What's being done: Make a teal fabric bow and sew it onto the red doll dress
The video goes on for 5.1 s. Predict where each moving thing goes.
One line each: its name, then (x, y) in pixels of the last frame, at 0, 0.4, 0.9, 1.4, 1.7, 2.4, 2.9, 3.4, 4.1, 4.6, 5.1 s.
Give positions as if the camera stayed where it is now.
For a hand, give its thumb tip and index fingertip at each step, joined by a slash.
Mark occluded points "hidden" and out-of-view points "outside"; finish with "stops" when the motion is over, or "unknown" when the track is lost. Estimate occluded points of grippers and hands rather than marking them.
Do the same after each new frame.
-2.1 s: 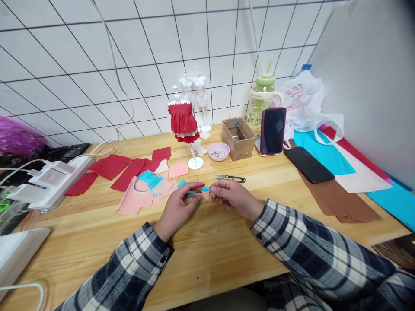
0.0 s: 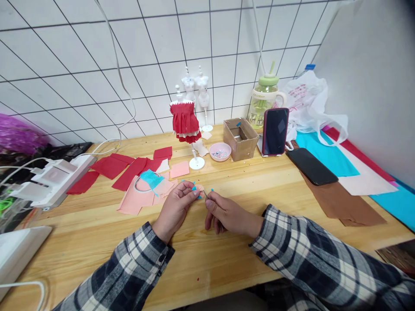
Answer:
left hand: (200, 192)/(194, 188) (202, 194)/(197, 190) (202, 194)/(198, 189) (201, 193)/(198, 188) (201, 193)/(198, 188) (202, 196)/(200, 191) (202, 197)/(201, 191) (202, 196)/(201, 192) (203, 197)/(202, 193) (204, 197)/(202, 193) (205, 199)/(203, 198)

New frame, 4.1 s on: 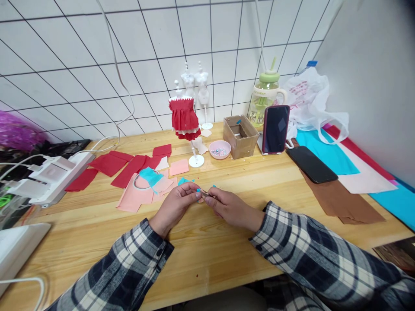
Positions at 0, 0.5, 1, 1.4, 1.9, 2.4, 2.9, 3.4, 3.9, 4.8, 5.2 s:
black thread snips: (207, 194) (207, 195) (207, 194) (209, 195) (221, 181) (216, 183) (226, 175) (241, 179) stops
teal fabric bow piece: (198, 191) (199, 192) (200, 192) (202, 194) (199, 192) (194, 190) (195, 184) (210, 198) (207, 199) (208, 188) (203, 190)
left hand: (203, 194)/(201, 190) (203, 194)/(202, 191) (205, 196)/(202, 195) (205, 197)/(202, 197) (204, 195)/(202, 191) (202, 192)/(199, 190) (200, 191)/(196, 183) (209, 206)/(208, 204) (210, 204)/(207, 190) (207, 194)/(204, 191) (202, 194)/(201, 194)
right hand: (204, 198)/(212, 206) (205, 198)/(212, 206) (205, 198)/(209, 206) (207, 199)/(209, 206) (215, 186)/(215, 186) (221, 184)/(212, 182) (229, 178)/(222, 175) (210, 193)/(206, 196) (209, 198)/(212, 199) (216, 185)/(217, 187) (216, 186)/(216, 186)

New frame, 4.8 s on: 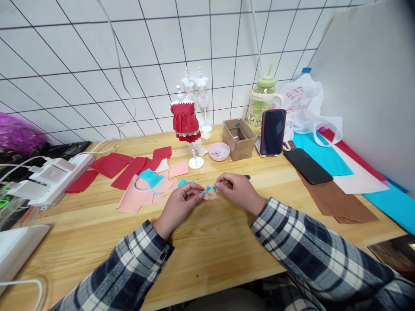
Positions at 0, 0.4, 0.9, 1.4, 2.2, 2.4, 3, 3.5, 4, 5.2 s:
teal fabric bow piece: (207, 189) (203, 191) (203, 193) (204, 192) (201, 192) (202, 192) (199, 192) (204, 195) (198, 192) (199, 192)
left hand: (207, 195)/(204, 192) (202, 195)/(201, 195) (203, 192)/(203, 195) (203, 194)/(203, 197) (198, 189)/(199, 192) (201, 191)/(201, 194) (197, 188)/(197, 188) (203, 193)/(202, 194) (193, 184)/(193, 185) (192, 182)/(191, 183)
right hand: (216, 186)/(217, 188) (216, 187)/(216, 187) (210, 192)/(208, 191) (208, 194)/(209, 195) (217, 188)/(210, 189) (214, 192)/(205, 189) (212, 189)/(212, 189) (207, 199)/(204, 198) (212, 192)/(209, 190) (213, 186)/(209, 184)

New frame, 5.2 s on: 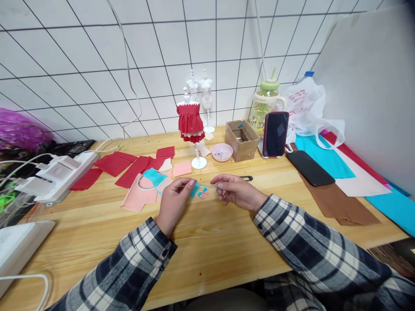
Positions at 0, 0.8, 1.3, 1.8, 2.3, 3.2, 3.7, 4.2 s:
left hand: (196, 182)/(195, 182) (207, 191)/(207, 194) (204, 189)/(205, 192) (207, 192)/(207, 195) (203, 194)/(199, 190) (207, 195)/(200, 189) (206, 196)/(201, 192) (206, 196)/(202, 194)
right hand: (217, 186)/(212, 183) (209, 195)/(206, 185) (211, 194)/(207, 189) (208, 196)/(206, 193) (210, 196)/(210, 195) (207, 197)/(209, 177) (208, 197)/(209, 179) (209, 196)/(208, 184)

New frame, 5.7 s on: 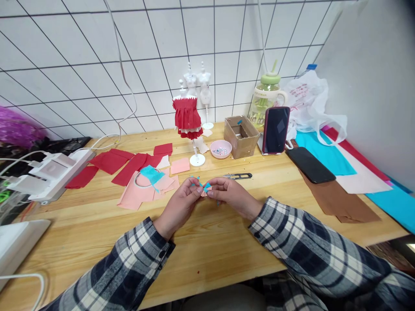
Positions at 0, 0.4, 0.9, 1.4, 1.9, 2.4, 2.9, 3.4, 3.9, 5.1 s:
left hand: (205, 188)/(199, 186) (207, 192)/(205, 189) (203, 195)/(207, 192) (206, 196)/(205, 194) (203, 189)/(201, 191) (204, 187)/(200, 189) (205, 188)/(201, 190) (205, 188)/(202, 188) (206, 190)/(204, 189) (208, 193)/(206, 193)

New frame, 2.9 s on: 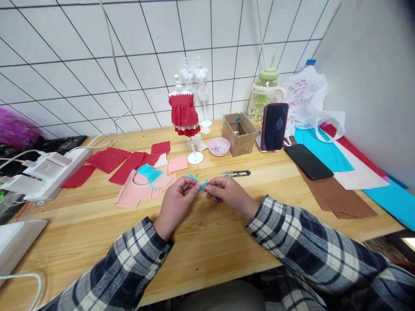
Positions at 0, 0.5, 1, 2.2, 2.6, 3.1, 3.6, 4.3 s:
teal fabric bow piece: (204, 185) (203, 187) (205, 185) (203, 189) (203, 194) (200, 187) stops
left hand: (203, 186)/(199, 187) (202, 186)/(200, 186) (203, 188)/(201, 187) (206, 191)/(204, 191) (206, 195)/(206, 196) (202, 189)/(204, 188) (203, 189)/(204, 190) (204, 187)/(201, 189)
right hand: (203, 188)/(206, 193) (205, 186)/(205, 188) (204, 187)/(206, 188) (204, 192)/(205, 192) (205, 195)/(205, 196) (213, 182)/(206, 184) (207, 190)/(200, 183) (206, 190)/(207, 189)

